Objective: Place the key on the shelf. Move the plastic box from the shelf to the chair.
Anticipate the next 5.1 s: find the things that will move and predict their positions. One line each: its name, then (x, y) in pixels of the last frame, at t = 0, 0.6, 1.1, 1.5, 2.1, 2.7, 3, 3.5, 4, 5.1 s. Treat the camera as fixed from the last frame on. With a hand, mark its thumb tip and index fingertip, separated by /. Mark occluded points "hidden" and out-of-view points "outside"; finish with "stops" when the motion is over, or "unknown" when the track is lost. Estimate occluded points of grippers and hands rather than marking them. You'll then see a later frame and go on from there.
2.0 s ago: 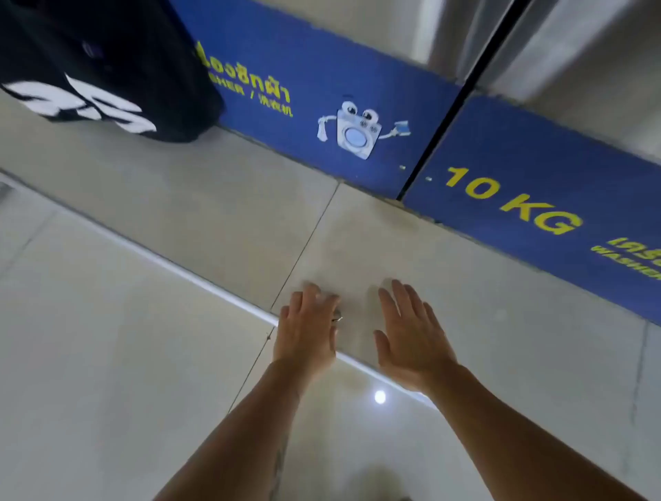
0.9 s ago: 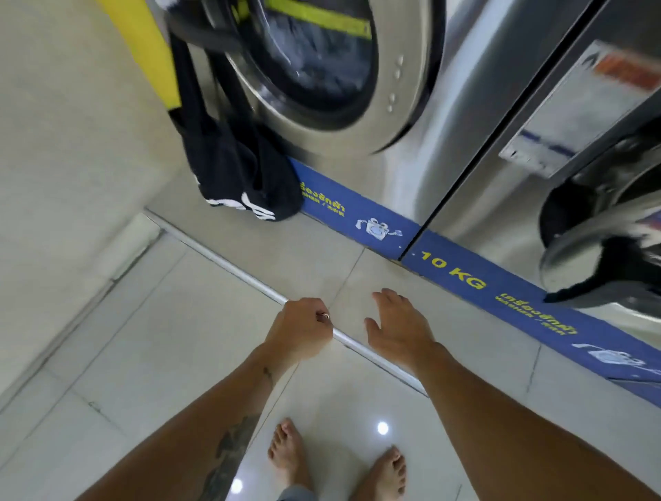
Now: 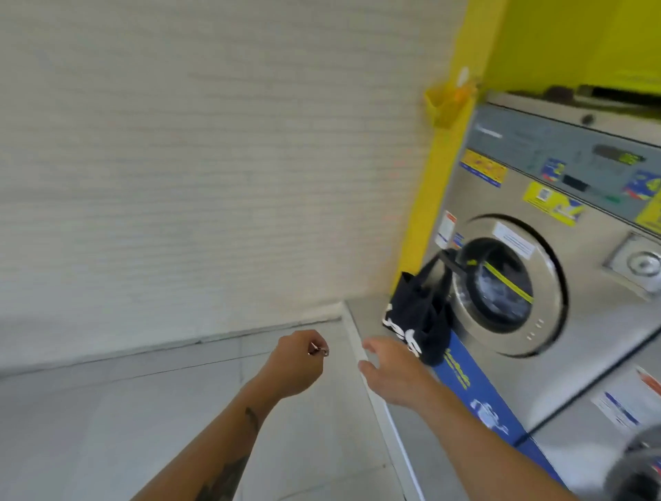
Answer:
silver key with keyring: (317, 348) outside outside outside outside outside outside outside outside outside
left hand: (314, 351)/(329, 354) outside outside outside outside outside outside outside outside outside
right hand: (361, 359)/(362, 343) outside outside outside outside outside outside outside outside outside

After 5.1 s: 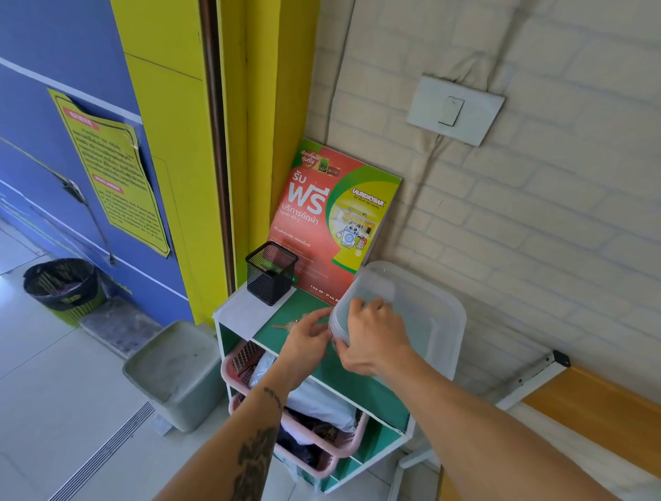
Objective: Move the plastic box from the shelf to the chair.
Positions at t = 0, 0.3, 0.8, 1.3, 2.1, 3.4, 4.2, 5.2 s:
clear plastic box lid: (399, 322) (398, 322) (399, 318) (397, 319) (400, 321) (452, 341) outside outside
left hand: (329, 334)/(336, 314) (330, 336)/(337, 316) (330, 336)/(338, 315) (336, 292)/(334, 276) (381, 302)/(367, 279) (425, 321)/(414, 296) outside/(557, 494) outside
right hand: (339, 336)/(363, 305) (339, 333)/(358, 300) (342, 317)/(361, 300) (392, 316)/(408, 286) (422, 322)/(453, 301) (495, 350)/(513, 329) outside outside

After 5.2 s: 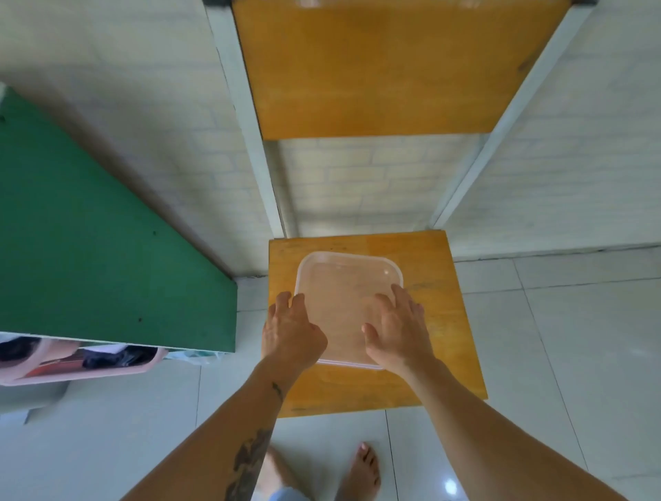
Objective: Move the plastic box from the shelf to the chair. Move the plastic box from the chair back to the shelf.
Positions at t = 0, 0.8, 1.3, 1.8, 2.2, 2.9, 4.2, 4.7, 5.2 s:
left hand: (306, 323)/(301, 295) outside outside outside outside outside outside (269, 268)/(267, 234) (318, 312)/(308, 277)
right hand: (362, 324)/(374, 297) outside/(5, 96) outside outside outside outside outside (366, 286)/(367, 243) (362, 316)/(375, 284)

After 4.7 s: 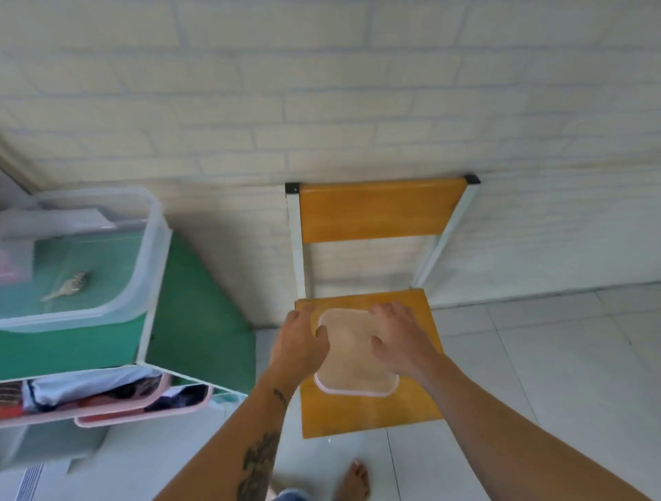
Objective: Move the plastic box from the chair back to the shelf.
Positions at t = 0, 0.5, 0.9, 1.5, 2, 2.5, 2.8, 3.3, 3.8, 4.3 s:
clear plastic box lid: (355, 351) (355, 348) (355, 348) (339, 307) (190, 261) (18, 258) (20, 258) (34, 253) stops
left hand: (322, 326)/(316, 306) (337, 354)/(327, 328) (335, 351)/(327, 325) (301, 304)/(287, 267) (136, 269)/(109, 227) outside outside outside outside (9, 257)/(13, 222)
right hand: (375, 334)/(373, 309) (368, 356)/(376, 332) (369, 351)/(381, 330) (362, 299)/(375, 270) (225, 243)/(242, 200) (58, 244)/(89, 210) (61, 250)/(89, 220) (75, 247)/(102, 214) (79, 242)/(104, 210) (65, 245)/(90, 205)

